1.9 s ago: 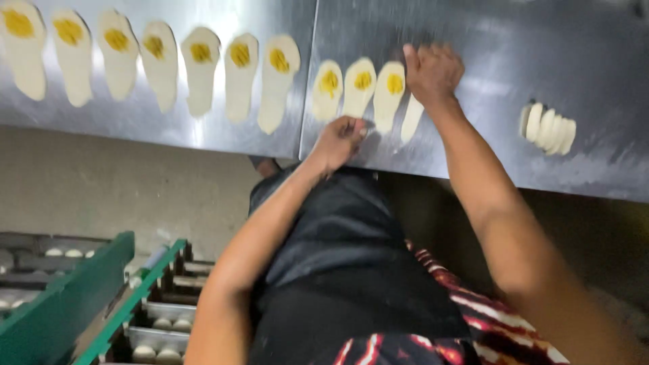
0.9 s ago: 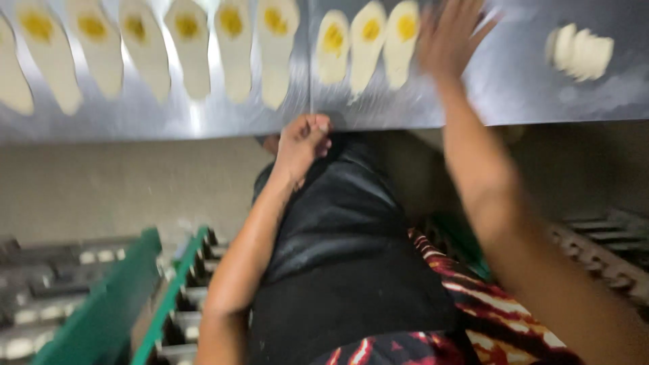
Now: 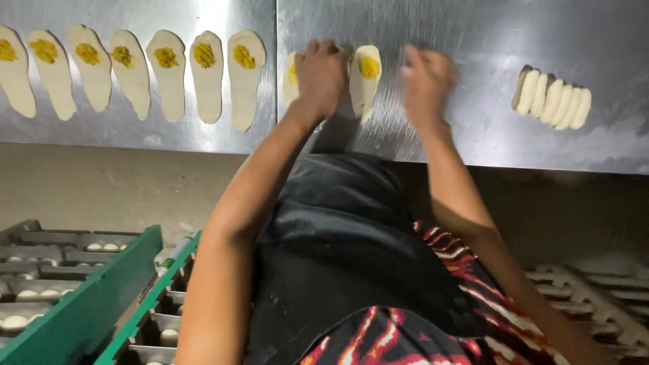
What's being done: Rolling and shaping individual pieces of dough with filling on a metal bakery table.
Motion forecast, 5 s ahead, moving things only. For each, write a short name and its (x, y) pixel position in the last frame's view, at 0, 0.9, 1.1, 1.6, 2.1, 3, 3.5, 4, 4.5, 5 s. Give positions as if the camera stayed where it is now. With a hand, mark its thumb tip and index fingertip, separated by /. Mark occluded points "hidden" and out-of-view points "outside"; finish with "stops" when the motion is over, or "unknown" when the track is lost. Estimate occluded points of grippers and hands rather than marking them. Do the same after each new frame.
filled dough piece: (365, 81) (372, 72) (365, 68) (377, 85) (378, 89) (380, 97) (383, 109) (385, 88) (388, 62) (390, 68)
filled dough piece: (333, 53) (333, 53) (333, 53) (333, 53) (333, 53) (333, 53) (333, 53) (333, 53) (333, 53) (337, 85)
left hand: (343, 71)/(350, 58) (353, 74)/(350, 68) (364, 92)/(367, 80) (366, 142)/(376, 119) (169, 127)/(179, 104) (228, 225)/(222, 224) (219, 194)/(216, 195) (226, 208)/(223, 207) (237, 148)/(233, 145) (326, 65)/(331, 57)
right hand: (411, 69)/(412, 53) (392, 71)/(398, 67) (375, 89)/(377, 85) (363, 26)/(368, 22) unknown

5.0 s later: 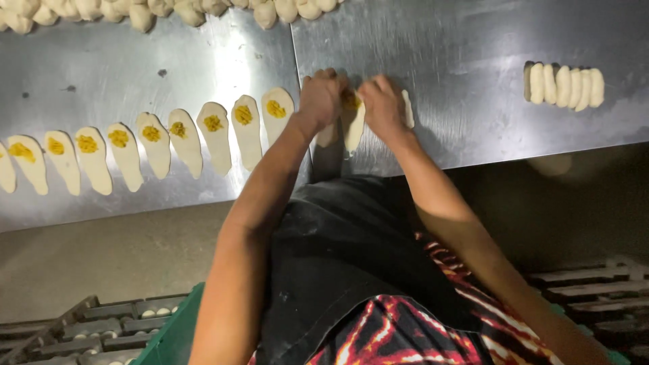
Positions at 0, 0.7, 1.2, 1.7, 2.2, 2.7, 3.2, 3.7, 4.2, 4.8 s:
filled dough piece: (353, 118) (353, 110) (335, 101) (336, 111) (335, 113) (355, 104) (374, 109) (359, 139) (343, 100) (343, 100)
left hand: (342, 98)/(347, 90) (348, 106)/(340, 104) (347, 146)/(347, 130) (337, 157)/(343, 147) (264, 170)/(266, 156) (252, 176)/(254, 166) (253, 188)/(256, 179) (243, 180)/(244, 171) (229, 213)/(228, 205) (55, 316)/(28, 312)
right hand: (365, 96)/(364, 95) (370, 110)/(374, 105) (340, 69)/(345, 59) (340, 56)/(358, 61) (349, 60)/(367, 74) (370, 62)/(386, 67) (386, 116)/(414, 83) (387, 147)/(391, 132) (493, 44)/(486, 48) (227, 284)/(222, 283)

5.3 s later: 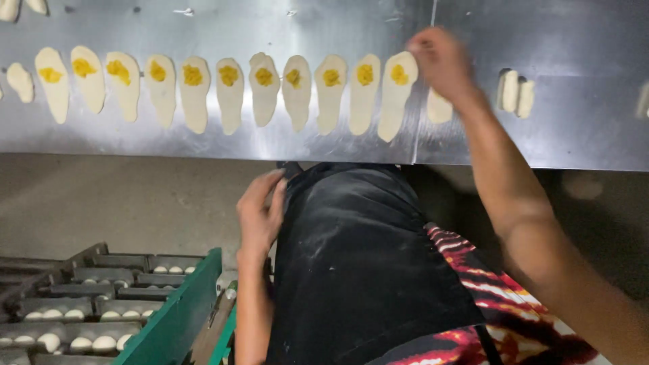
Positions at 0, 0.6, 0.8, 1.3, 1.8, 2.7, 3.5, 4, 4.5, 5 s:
filled dough piece: (525, 98) (525, 98) (525, 98) (525, 98) (525, 98) (525, 98) (525, 98) (525, 98) (525, 98) (600, 67)
filled dough piece: (439, 104) (426, 94) (425, 91) (431, 72) (433, 79) (465, 88) hidden hidden (570, 68) (594, 52)
left hand: (283, 182)/(282, 172) (414, 83)/(422, 72) (402, 106)/(410, 98) (421, 79)/(415, 74) (424, 125)/(438, 100) (394, 142)/(405, 127) (382, 136)/(385, 126) (378, 140)/(380, 129) (396, 119)/(398, 108) (433, 103)/(439, 89)
right hand: (409, 53)/(411, 48) (438, 85)/(439, 84) (440, 103)/(436, 99) (433, 83)/(439, 75) (421, 32)/(429, 29) (457, 35)/(467, 43) (479, 78)/(505, 57) unknown

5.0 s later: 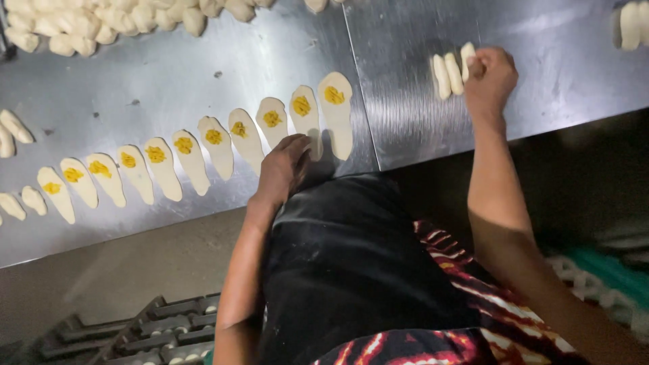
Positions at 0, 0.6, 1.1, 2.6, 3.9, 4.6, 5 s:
filled dough piece: (469, 61) (471, 43) stops
filled dough piece: (337, 114) (348, 124) (332, 115) (335, 91) hidden (430, 42) (444, 36)
left hand: (306, 155)/(309, 139) (330, 96)/(336, 87) (326, 103)/(322, 96) (294, 168)/(299, 150) (286, 171)/(290, 163) (280, 140)/(283, 127) (307, 93)/(311, 87)
right hand: (468, 64)/(472, 61) (356, 89)/(357, 88) (354, 91)/(356, 80) (336, 37)/(354, 48) unknown

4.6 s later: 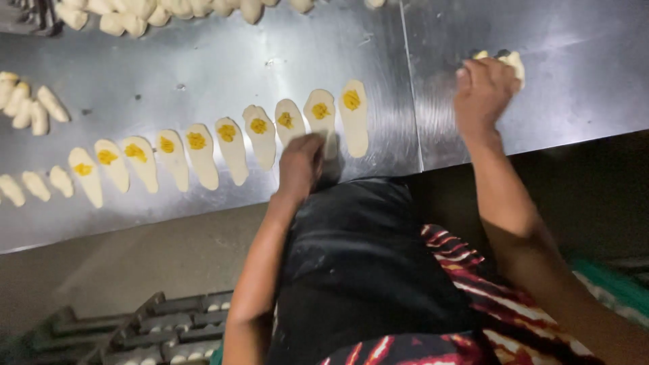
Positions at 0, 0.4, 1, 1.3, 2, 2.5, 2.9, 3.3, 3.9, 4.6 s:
filled dough piece: (482, 57) (496, 50) stops
filled dough piece: (354, 117) (363, 125) (372, 114) (366, 94) (379, 101) (381, 95) (377, 104) (378, 103) (450, 89) (549, 70)
left hand: (319, 151)/(323, 138) (345, 104)/(348, 97) (357, 106)/(354, 101) (365, 111)/(364, 98) (374, 163)/(380, 147) (341, 164)/(346, 152) (324, 180)/(327, 167) (320, 185)/(322, 175) (318, 186)/(320, 176) (326, 155)/(325, 146)
right hand: (459, 76)/(460, 68) (372, 99)/(369, 97) (393, 103)/(390, 97) (375, 115)/(373, 107) (364, 38)/(374, 34) (372, 30)/(388, 36) (366, 36)/(376, 44) (360, 54)/(376, 28) unknown

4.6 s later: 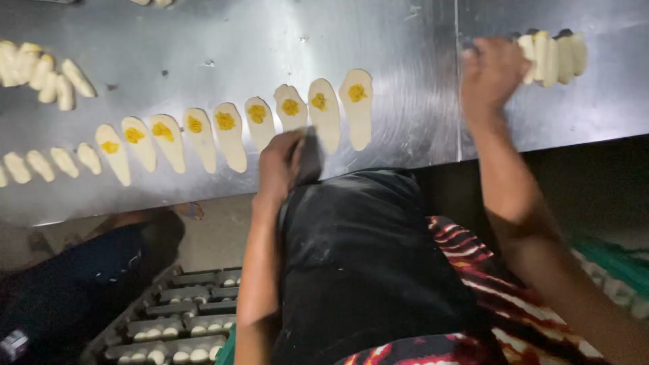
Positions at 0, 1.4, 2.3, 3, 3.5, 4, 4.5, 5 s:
filled dough piece: (526, 58) (508, 36) stops
filled dough piece: (357, 106) (348, 93) (364, 92) (386, 92) (389, 90) (357, 114) (400, 57) (390, 54)
filled dough piece: (323, 113) (323, 113) (323, 113) (323, 113) (323, 113) (323, 113) (323, 113) (333, 95)
left hand: (299, 144)/(299, 135) (351, 116)/(353, 98) (291, 161)/(296, 142) (283, 169)/(285, 157) (279, 183)/(280, 172) (271, 181)/(271, 171) (278, 145)/(279, 135) (318, 82)/(323, 71)
right hand: (463, 60)/(471, 50) (370, 82)/(370, 80) (358, 24)/(375, 31) (381, 27)/(402, 37) (387, 114)/(411, 74) (378, 119)/(389, 93) (408, 75)/(422, 65) (347, 68)/(342, 61)

